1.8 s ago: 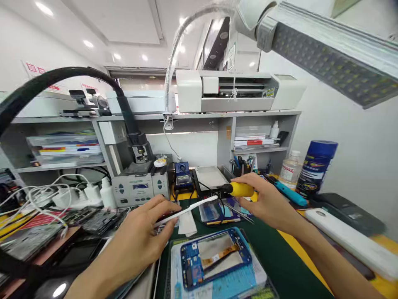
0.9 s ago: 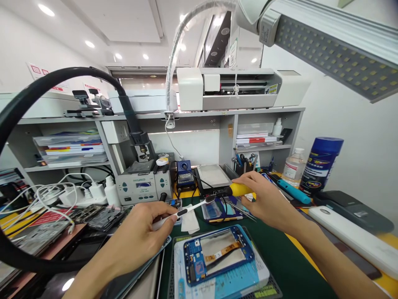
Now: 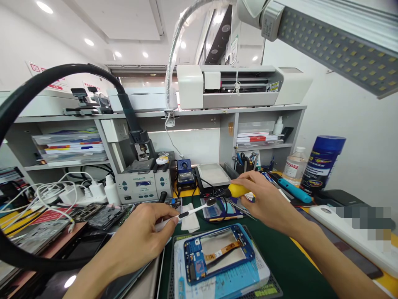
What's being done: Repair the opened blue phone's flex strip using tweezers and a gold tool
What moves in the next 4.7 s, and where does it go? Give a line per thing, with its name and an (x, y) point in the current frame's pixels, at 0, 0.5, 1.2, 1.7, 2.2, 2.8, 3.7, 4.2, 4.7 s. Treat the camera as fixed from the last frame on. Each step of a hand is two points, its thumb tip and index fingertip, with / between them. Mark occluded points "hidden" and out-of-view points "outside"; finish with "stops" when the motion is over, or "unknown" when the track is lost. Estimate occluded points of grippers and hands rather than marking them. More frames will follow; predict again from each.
white and black toothbrush: (183, 215) (183, 213) (182, 212) (181, 207) (189, 210) (194, 215) (233, 214) (234, 242) (246, 252)
small yellow squeeze bottle: (238, 190) (239, 190) (241, 189) (245, 178) (259, 180) (260, 183) (257, 184) stops
left hand: (179, 217)/(175, 232) (179, 216)/(176, 231) (177, 215)/(177, 226) (176, 211)/(176, 222) (185, 214)/(186, 221) (191, 217)/(189, 229) (217, 234)/(216, 236) (194, 291)/(203, 238) (190, 284)/(198, 238)
right hand: (245, 194)/(231, 186) (246, 194)/(233, 185) (247, 193)/(235, 183) (242, 184)/(242, 174) (255, 178)/(258, 175) (259, 177)/(263, 172) (230, 193)/(219, 211) (232, 238)/(241, 247) (245, 250)/(254, 255)

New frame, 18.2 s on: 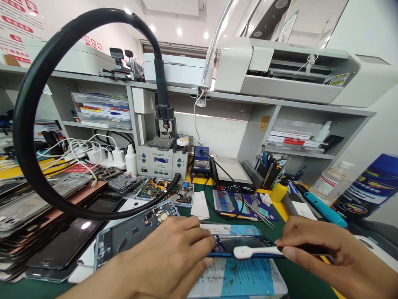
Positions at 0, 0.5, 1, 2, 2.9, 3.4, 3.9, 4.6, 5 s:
white and black toothbrush: (278, 251) (266, 251) (285, 236) hidden (262, 202) (257, 209) (245, 209) (258, 210) (266, 209)
left hand: (209, 263)/(217, 252) (209, 258)/(215, 251) (207, 237)/(201, 251) (209, 243)/(201, 248) (208, 243)/(200, 247) (207, 244)/(203, 251) stops
right hand: (279, 248)/(281, 260) (272, 256)/(269, 255) (300, 247)/(293, 238) unknown

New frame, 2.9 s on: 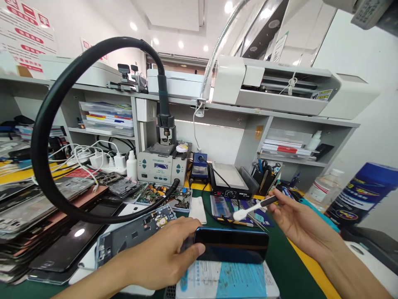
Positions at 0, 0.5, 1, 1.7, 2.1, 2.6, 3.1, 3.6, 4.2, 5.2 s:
white and black toothbrush: (256, 207) (251, 214) (240, 214) (252, 214) (259, 213) (248, 215) (245, 216) (257, 214) (259, 213) (252, 215)
right hand: (270, 194)/(272, 192) (261, 195)/(266, 196) (252, 197)/(257, 200) (265, 195)/(269, 199) (272, 195)/(275, 196) (265, 199)/(267, 198) (264, 200)/(265, 199) (271, 198)/(275, 198) (276, 196)/(278, 197) (270, 197)/(265, 206)

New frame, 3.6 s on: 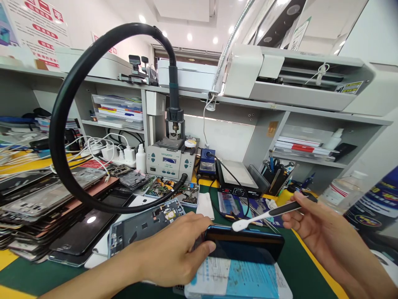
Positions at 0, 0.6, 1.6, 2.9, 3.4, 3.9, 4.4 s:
white and black toothbrush: (271, 213) (273, 213) (266, 214) (268, 214) (260, 214) (274, 213) (286, 212)
right hand: (288, 198)/(291, 199) (294, 197)/(295, 198) (288, 197)/(280, 206) (285, 198)/(284, 204) (285, 202)/(278, 201) (289, 200)/(290, 203) (303, 198)/(306, 197)

